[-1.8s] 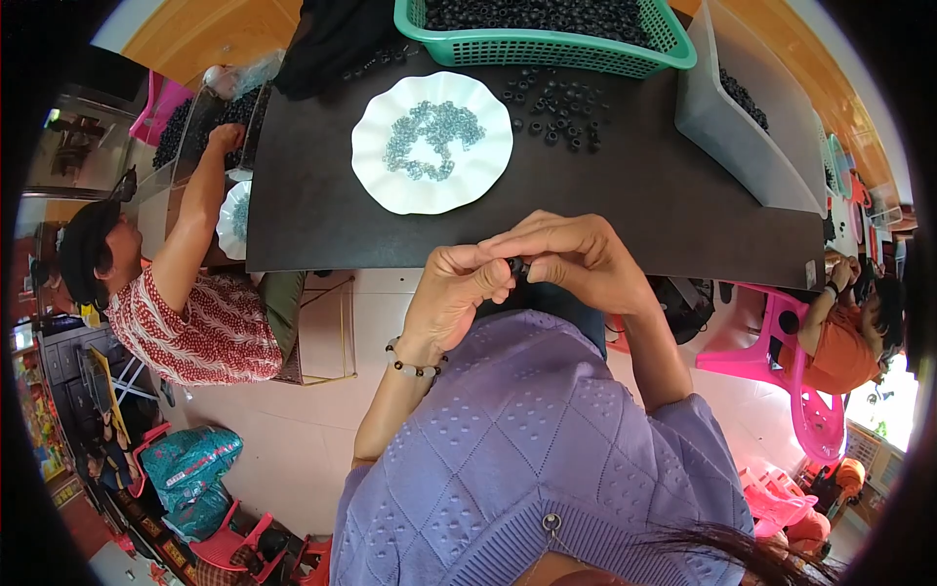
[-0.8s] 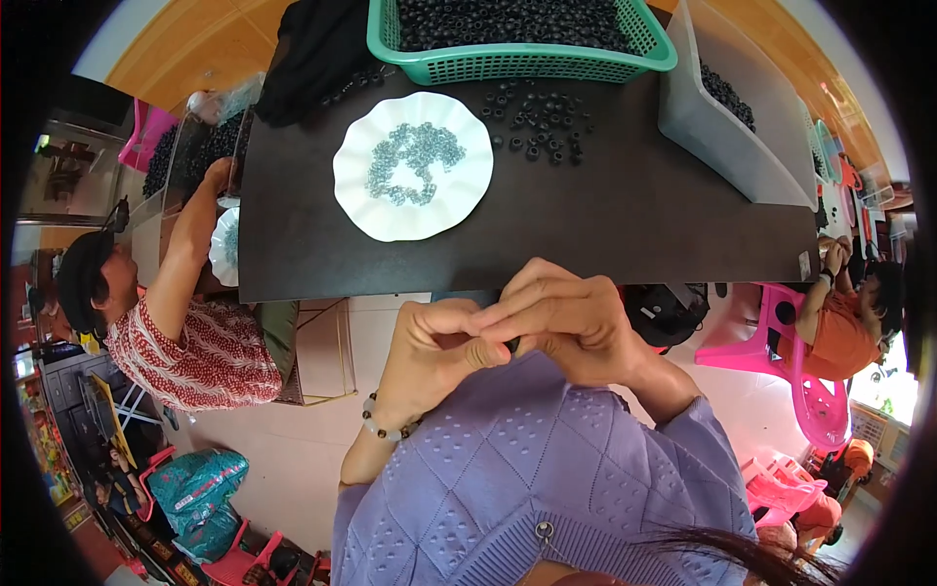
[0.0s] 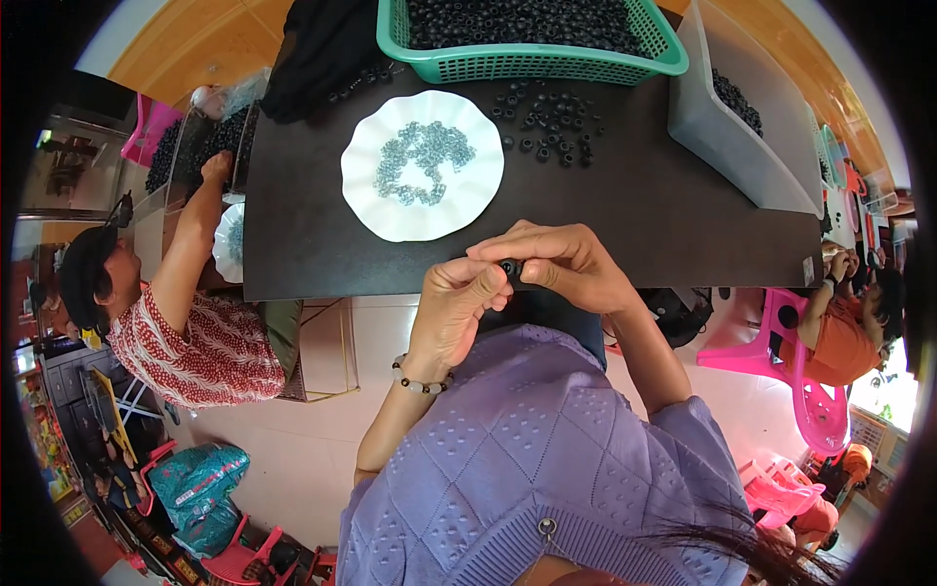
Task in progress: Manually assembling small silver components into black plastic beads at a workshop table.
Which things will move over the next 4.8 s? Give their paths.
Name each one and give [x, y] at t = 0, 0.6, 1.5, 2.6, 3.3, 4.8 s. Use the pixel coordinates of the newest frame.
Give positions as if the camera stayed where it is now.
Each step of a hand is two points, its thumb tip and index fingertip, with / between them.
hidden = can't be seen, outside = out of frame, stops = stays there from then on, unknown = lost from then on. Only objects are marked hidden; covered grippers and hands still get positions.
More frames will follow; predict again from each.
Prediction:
black plastic bead: [511, 271] [692, 122] [764, 125] hidden hidden hidden
black plastic bead: hidden hidden hidden hidden [546, 137] [504, 246]
left hand: [491, 271]/[504, 276] [475, 239]/[502, 243] [475, 245]/[495, 250] [474, 243]/[499, 249] [479, 248]/[498, 242] [463, 261]/[483, 255]
right hand: [525, 276]/[488, 257] [698, 134]/[691, 107] [742, 95]/[747, 88] [592, 130]/[582, 115] [555, 144]/[539, 124] [511, 261]/[500, 236]

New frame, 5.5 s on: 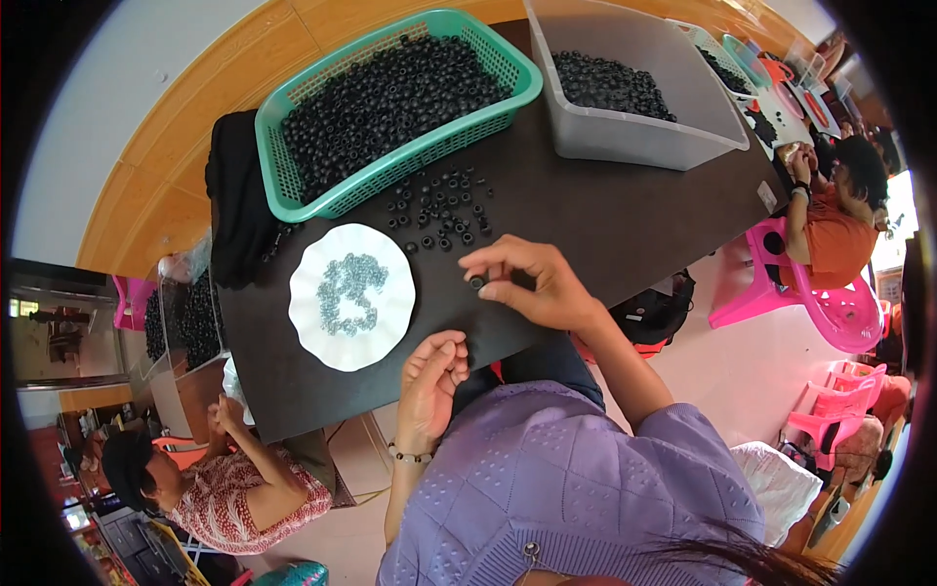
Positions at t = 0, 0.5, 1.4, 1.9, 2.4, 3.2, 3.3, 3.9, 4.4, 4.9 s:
black plastic bead: [477, 281] [485, 289] [493, 310] [492, 321] [488, 324] [467, 321] [465, 322] stops
left hand: [445, 343]/[460, 336] [452, 326]/[472, 323] [472, 319]/[496, 308] [474, 320]/[491, 325] [472, 324]/[490, 320] [458, 325]/[473, 318] [455, 325]/[472, 317] [454, 332]/[468, 328] stops
right hand: [487, 293]/[468, 266] [495, 297]/[478, 280] [501, 320]/[497, 302] [499, 332]/[488, 310] [492, 332]/[485, 317] [484, 228]/[474, 214] [489, 223]/[480, 207] [506, 201]/[499, 169] [496, 197]/[490, 190] [496, 180]/[487, 171]

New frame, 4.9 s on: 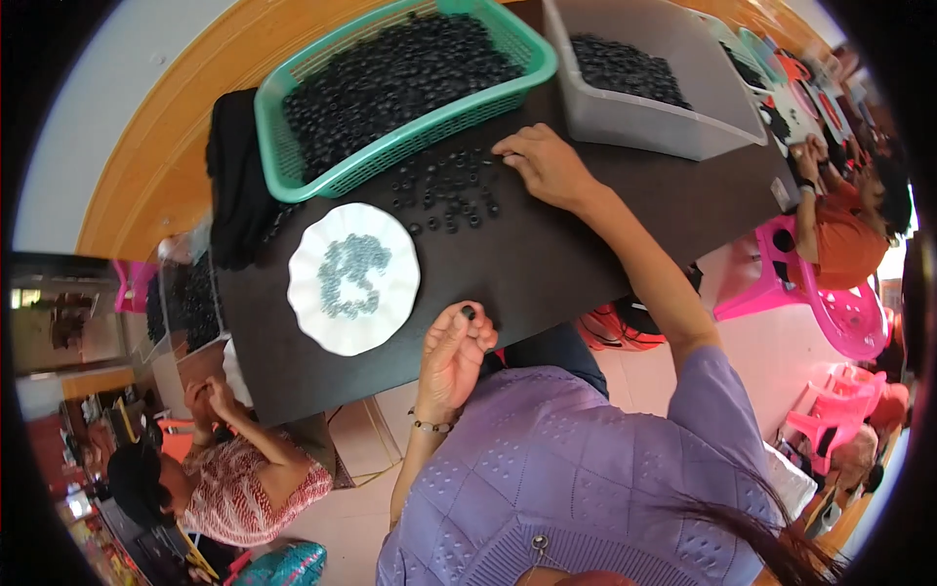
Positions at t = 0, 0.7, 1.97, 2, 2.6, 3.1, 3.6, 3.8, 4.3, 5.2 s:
black plastic bead: [468, 312] [474, 313] [440, 335] [437, 336] [379, 320] [401, 320] [420, 326] [438, 331] [486, 336] [444, 287]
small silver component: hidden hidden hidden hidden [387, 286] [402, 318] hidden hidden hidden hidden
left hand: [458, 316]/[476, 309] [461, 317]/[481, 309] [431, 339]/[450, 331] [425, 341]/[444, 333] [368, 330]/[384, 312] [388, 331]/[405, 312] [411, 331]/[422, 326] [424, 334]/[440, 335] [451, 346]/[476, 337] [429, 292]/[445, 285]
right hand: [511, 161]/[502, 152] [514, 159]/[501, 152] [394, 263]/[390, 261] [390, 264]/[386, 263] [392, 284]/[384, 276] [412, 316]/[408, 310] [434, 322]/[426, 316] [447, 328]/[431, 319] [494, 341]/[480, 333] [478, 269]/[465, 256]

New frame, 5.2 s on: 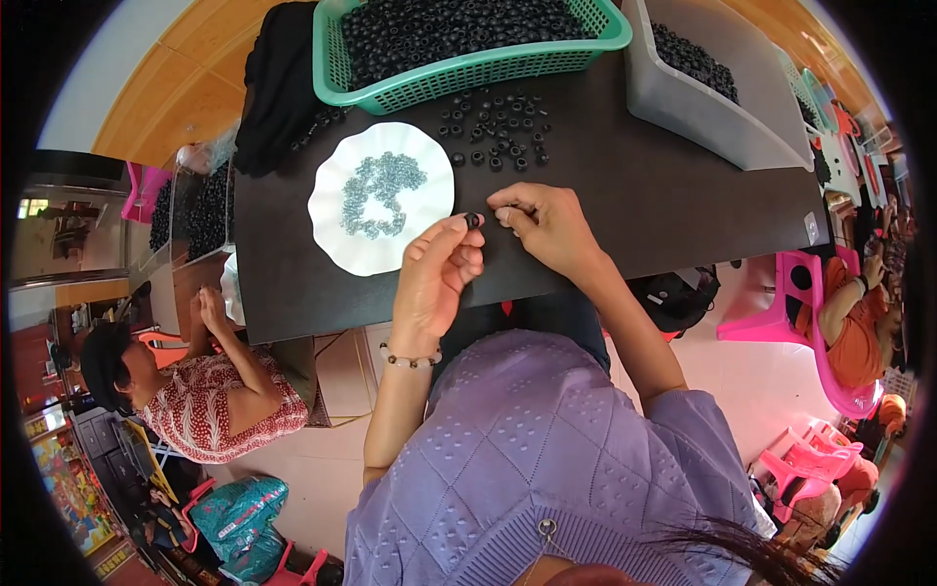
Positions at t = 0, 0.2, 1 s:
black plastic bead: [473, 221] [475, 233] [490, 268]
left hand: [457, 223]/[474, 221] [461, 237]/[483, 229] [476, 266]/[496, 264]
right hand: [508, 215]/[498, 199] [504, 204]/[493, 190] [499, 275]/[488, 258]

